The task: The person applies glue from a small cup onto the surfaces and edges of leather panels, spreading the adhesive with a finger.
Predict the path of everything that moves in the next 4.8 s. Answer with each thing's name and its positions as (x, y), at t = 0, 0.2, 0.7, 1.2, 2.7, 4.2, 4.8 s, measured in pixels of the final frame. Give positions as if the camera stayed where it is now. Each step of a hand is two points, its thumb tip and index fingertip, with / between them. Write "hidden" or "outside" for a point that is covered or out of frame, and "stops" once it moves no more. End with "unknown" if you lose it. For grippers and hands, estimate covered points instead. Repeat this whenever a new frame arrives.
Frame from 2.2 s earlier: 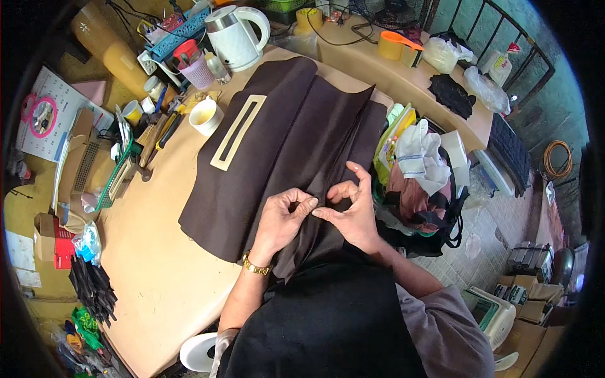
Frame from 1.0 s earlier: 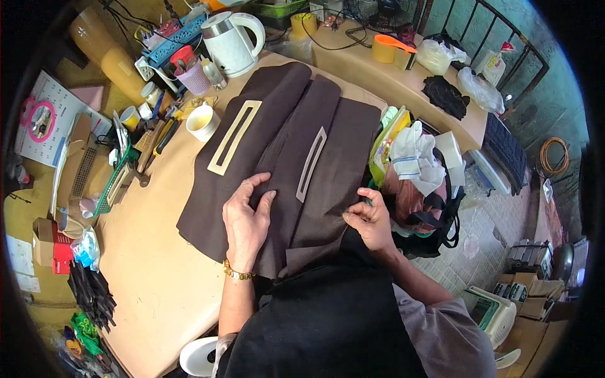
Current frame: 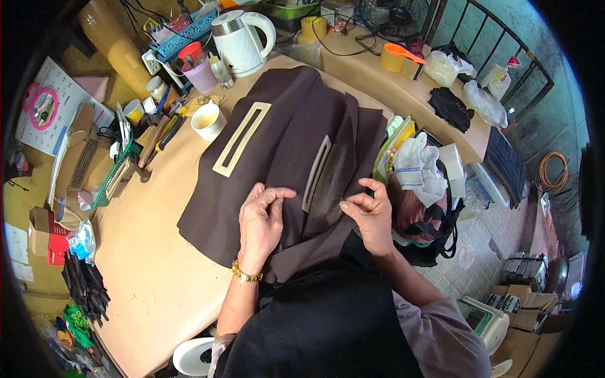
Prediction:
left hand: (280, 201)/(286, 193) (294, 207)/(287, 193) (325, 225)/(317, 211) (318, 211)/(310, 207) (302, 200)/(293, 205) (284, 190)/(274, 197) (283, 191)/(274, 198)
right hand: (342, 203)/(359, 182) (345, 207)/(361, 185) (330, 203)/(347, 179) (323, 205)/(343, 176) (333, 206)/(352, 181) (343, 190)/(342, 166) (345, 183)/(356, 155)

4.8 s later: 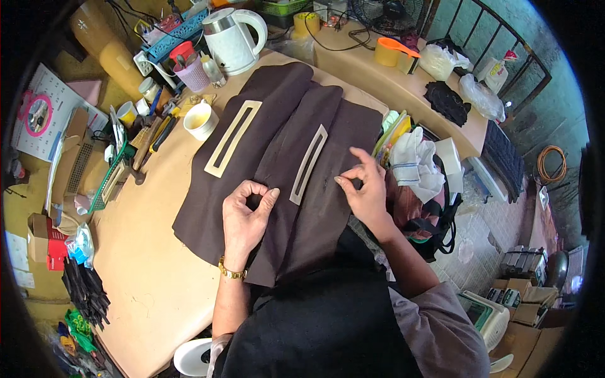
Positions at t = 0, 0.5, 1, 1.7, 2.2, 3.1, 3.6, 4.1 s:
left hand: (277, 190)/(268, 197) (278, 190)/(269, 197) (279, 191)/(269, 197) (278, 190)/(269, 196) (283, 203)/(284, 198) (271, 199)/(273, 193) stops
right hand: (341, 181)/(352, 152) (331, 193)/(333, 162) (333, 195)/(331, 166) (325, 206)/(324, 175) (343, 191)/(352, 160) (346, 187)/(337, 165) (337, 201)/(324, 181) (340, 202)/(330, 176)

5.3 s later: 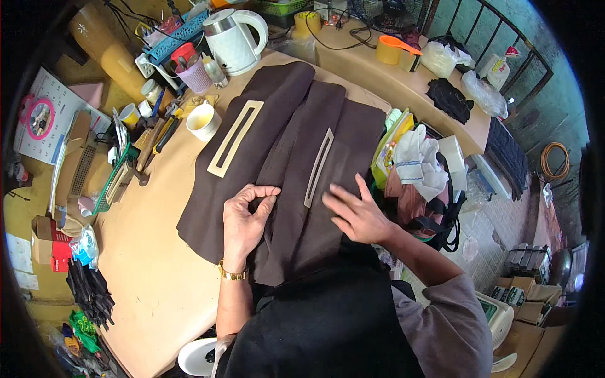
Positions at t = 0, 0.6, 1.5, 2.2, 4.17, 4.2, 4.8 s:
left hand: (273, 197)/(275, 191) (305, 207)/(302, 200) (248, 192)/(243, 183) (303, 204)/(290, 180) (254, 189)/(246, 176) (254, 189)/(244, 175) (310, 213)/(299, 180)
right hand: (336, 219)/(328, 201) (312, 216)/(336, 172) (366, 210)/(380, 190) (319, 208)/(335, 189) (351, 228)/(362, 218) (354, 226)/(364, 218) (323, 202)/(336, 186)

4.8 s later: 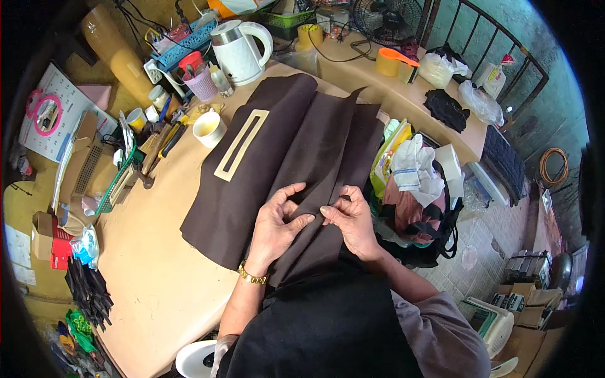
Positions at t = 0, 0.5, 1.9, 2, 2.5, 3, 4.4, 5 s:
stack of dark brown leather panels: (286, 178) (284, 179) (258, 179) (258, 179) (244, 168) (243, 172) (259, 158) (260, 162)
left hand: (311, 218)/(301, 186) (256, 200)/(240, 170) unknown
right hand: (324, 207)/(336, 192) (360, 216)/(372, 200) (327, 191)/(324, 175) (310, 172)/(307, 150) (283, 123)/(286, 92) (263, 147)/(253, 122) (268, 90)/(245, 84) (249, 79)/(233, 71)

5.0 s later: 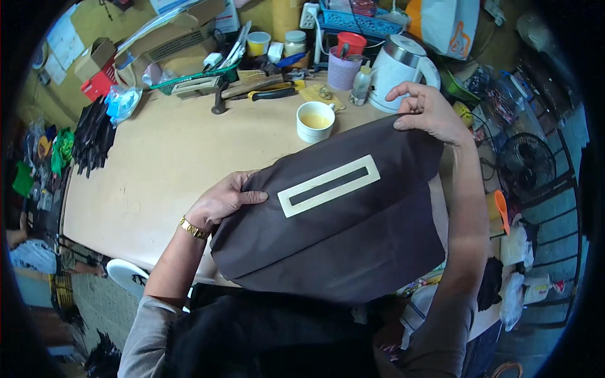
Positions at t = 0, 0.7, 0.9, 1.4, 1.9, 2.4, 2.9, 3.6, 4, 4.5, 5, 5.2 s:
stack of dark brown leather panels: (333, 210) (333, 214) (332, 215) (332, 213) (329, 215) (333, 219) (339, 220) (325, 215) stops
left hand: (269, 199)/(276, 184) (307, 204)/(289, 174) (318, 205)/(306, 160) (305, 191)/(305, 161) (291, 204)/(304, 162) (308, 292)/(320, 256) (247, 293)/(245, 282) (289, 261)/(294, 212) (291, 265)/(297, 215) (291, 265)/(299, 218) unknown
right hand: (396, 126)/(388, 102) (402, 131)/(396, 105) (401, 131)/(394, 107) (400, 136)/(394, 111) (400, 133)/(396, 113) (424, 187)/(421, 163) (410, 197)/(433, 177) (356, 92)/(329, 116) (331, 92)/(328, 112) (339, 90)/(336, 98) (321, 123)/(324, 126) (313, 125)/(323, 128)

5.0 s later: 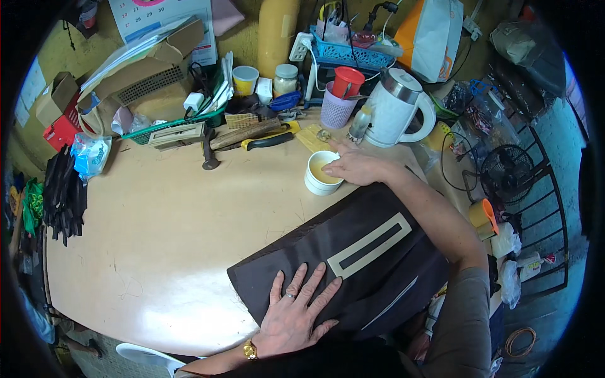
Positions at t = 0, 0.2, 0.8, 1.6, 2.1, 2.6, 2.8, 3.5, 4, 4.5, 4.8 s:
right hand: (329, 172)/(328, 172) (321, 175)/(326, 173) (344, 161)/(345, 161) (352, 168)/(338, 164) (346, 153)/(337, 143) (399, 148)/(377, 144) (443, 209)/(410, 210) (421, 227)/(397, 216) (417, 230)/(395, 219) (404, 237)/(391, 223) (398, 241)/(388, 226)

